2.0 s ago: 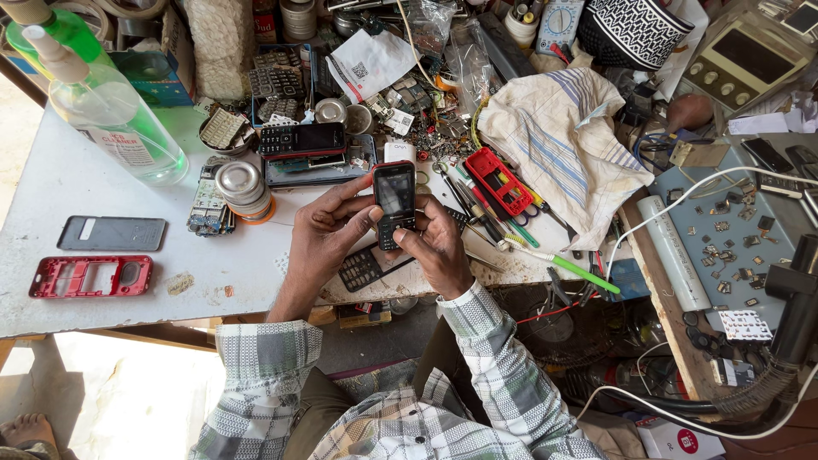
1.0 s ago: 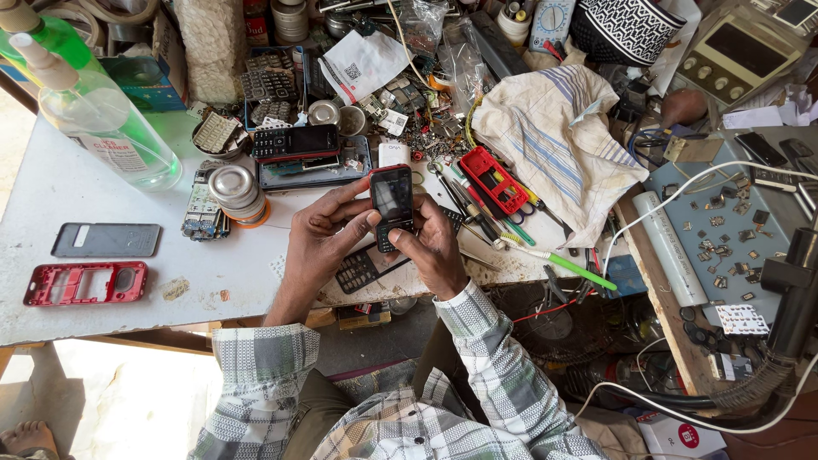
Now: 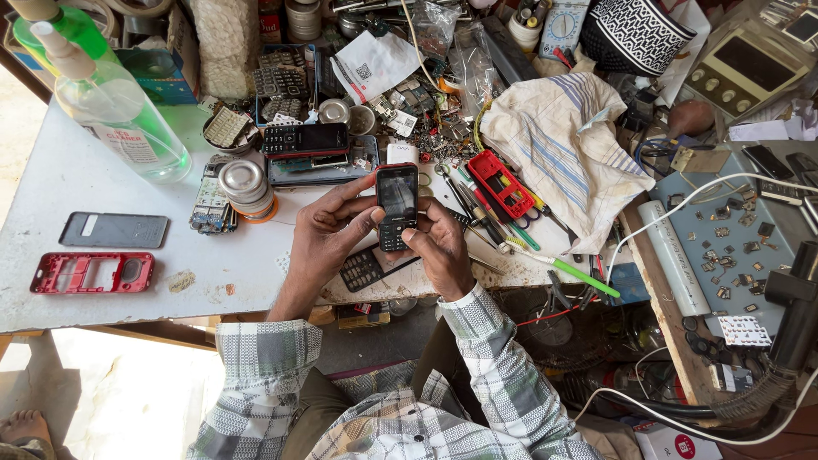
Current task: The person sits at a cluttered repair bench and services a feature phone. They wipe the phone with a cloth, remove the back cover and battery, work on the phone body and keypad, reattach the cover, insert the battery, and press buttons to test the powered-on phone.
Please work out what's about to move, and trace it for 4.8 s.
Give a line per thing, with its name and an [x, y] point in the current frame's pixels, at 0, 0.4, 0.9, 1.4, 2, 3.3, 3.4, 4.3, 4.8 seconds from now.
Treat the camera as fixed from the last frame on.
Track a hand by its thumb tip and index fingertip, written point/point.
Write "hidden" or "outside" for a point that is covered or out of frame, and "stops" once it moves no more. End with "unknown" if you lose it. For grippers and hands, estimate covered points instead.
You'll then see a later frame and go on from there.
red and black feature phone: [397, 207] [402, 212] [401, 212] [395, 210] [403, 217] [400, 213] [395, 213] [395, 221] [392, 226]
left hand: [378, 216]/[373, 176] [383, 221]/[377, 179] [384, 221]/[378, 180] [376, 219]/[370, 178] [383, 227]/[377, 185] [381, 224]/[374, 182] [376, 220]/[368, 179] [374, 230]/[368, 187] [374, 240]/[374, 199]
right hand: [406, 232]/[398, 203] [402, 232]/[399, 209] [405, 233]/[398, 206] [405, 233]/[394, 205] [393, 239]/[394, 201] [397, 244]/[399, 198] [403, 242]/[397, 201] [396, 246]/[399, 209] [395, 254]/[397, 213]

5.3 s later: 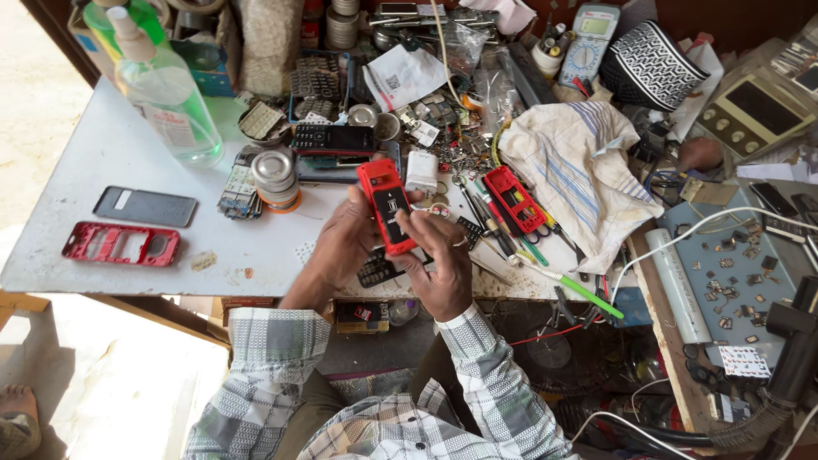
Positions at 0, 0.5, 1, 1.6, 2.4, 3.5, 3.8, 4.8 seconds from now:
red and black feature phone: [387, 207] [358, 224] [304, 235] [309, 235] [367, 252] [379, 259] [392, 263] [416, 256]
black phone back cover: hidden hidden hidden [502, 203] [381, 247] [383, 253] [394, 255] [417, 248]
left hand: [352, 188]/[397, 178] [318, 208]/[373, 205] [265, 218]/[316, 201] [269, 223]/[309, 196] [322, 242]/[342, 194] [356, 257]/[350, 211] [338, 236]/[364, 218] [399, 254]/[402, 235]
right hand: [387, 252]/[415, 207] [400, 282]/[404, 273] [531, 236]/[549, 219] [524, 220]/[525, 218] [414, 274]/[418, 281] [388, 308]/[395, 254] [411, 296]/[418, 254] [436, 276]/[438, 243]

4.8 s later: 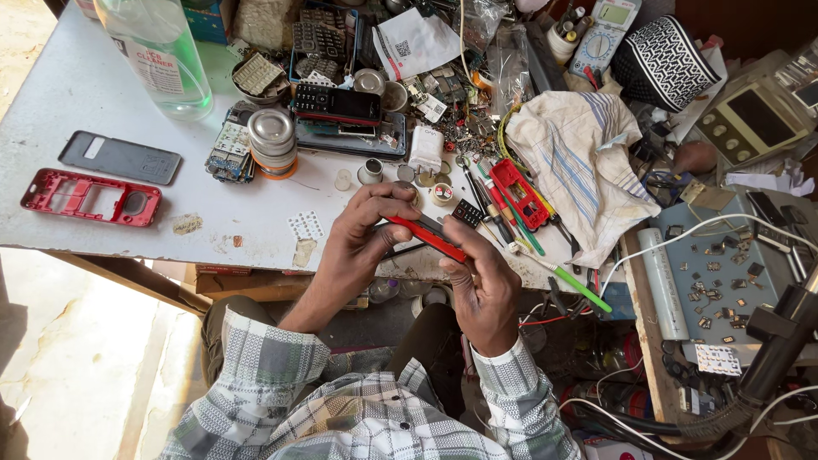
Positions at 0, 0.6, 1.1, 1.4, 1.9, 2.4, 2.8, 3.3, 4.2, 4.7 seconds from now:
red and black feature phone: [427, 238] [431, 234] [435, 234] [437, 234] [437, 227] [442, 237] [441, 247] [441, 249] [433, 229] [425, 227]
black phone back cover: [429, 229] [435, 227] [440, 226] [441, 226] [437, 232] [439, 244] hidden hidden hidden hidden
left hand: [410, 234]/[415, 214] [420, 234]/[422, 221] [419, 230]/[422, 211] [421, 229]/[424, 212] [421, 241]/[414, 188] [426, 250]/[429, 214] [435, 255]/[436, 237] [435, 255]/[436, 233] [443, 244]/[444, 226] [445, 248]/[439, 229]
right hand: [445, 260]/[452, 226] [446, 254]/[452, 231] [459, 257]/[475, 238] [462, 256]/[475, 246] [465, 258]/[491, 214] [471, 257]/[483, 236] [461, 266]/[474, 239] [464, 269]/[479, 243] [461, 256]/[476, 233] [456, 257]/[468, 241]

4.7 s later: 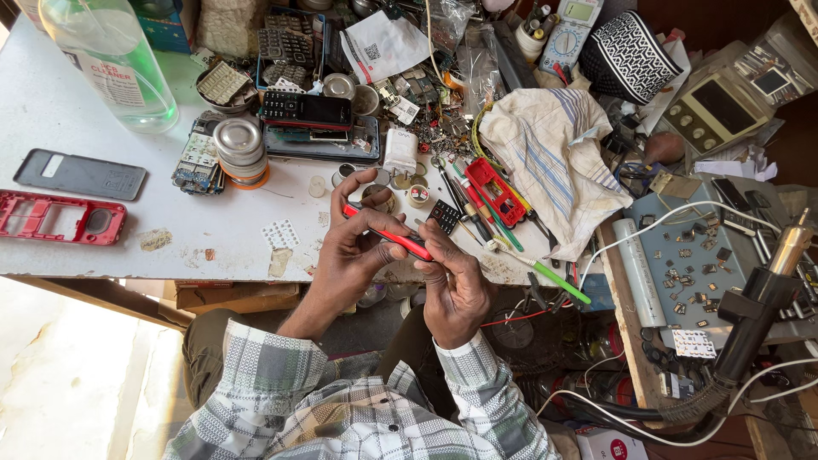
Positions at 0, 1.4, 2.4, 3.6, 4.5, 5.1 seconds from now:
red and black feature phone: [390, 233] [396, 240] [413, 251] [414, 242] [405, 224] [430, 239]
left hand: [410, 253]/[404, 233] [399, 251]/[403, 231] [403, 256]/[408, 241] [384, 241]/[392, 212] [392, 232]/[395, 212] [416, 263]/[412, 215]
right hand: [423, 261]/[433, 244] [416, 260]/[426, 235] [416, 257]/[428, 240] [421, 253]/[434, 224] [421, 245]/[433, 209] [454, 250]/[462, 230]

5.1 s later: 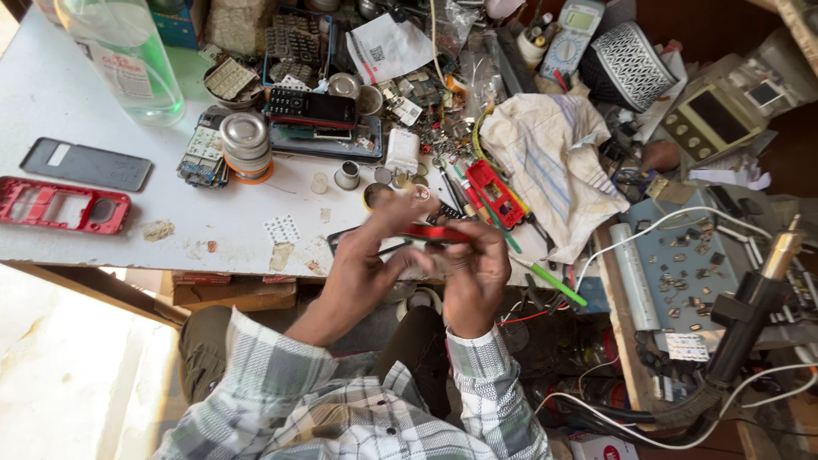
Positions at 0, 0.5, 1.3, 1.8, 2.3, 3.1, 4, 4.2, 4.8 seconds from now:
red and black feature phone: [432, 234] [434, 238] [424, 232] [407, 210] [395, 184] [390, 188] [396, 200] stops
left hand: [418, 256]/[415, 209] [416, 255]/[424, 228] [416, 252]/[413, 200] [413, 243]/[401, 191] [387, 200]/[382, 164] [376, 197]/[377, 164] [385, 208]/[386, 174] stops
right hand: [455, 245]/[463, 226] [453, 253]/[469, 220] [446, 243]/[451, 228] [431, 230]/[451, 193] [404, 224]/[419, 185] [407, 215]/[409, 189] [411, 224]/[410, 207] stops

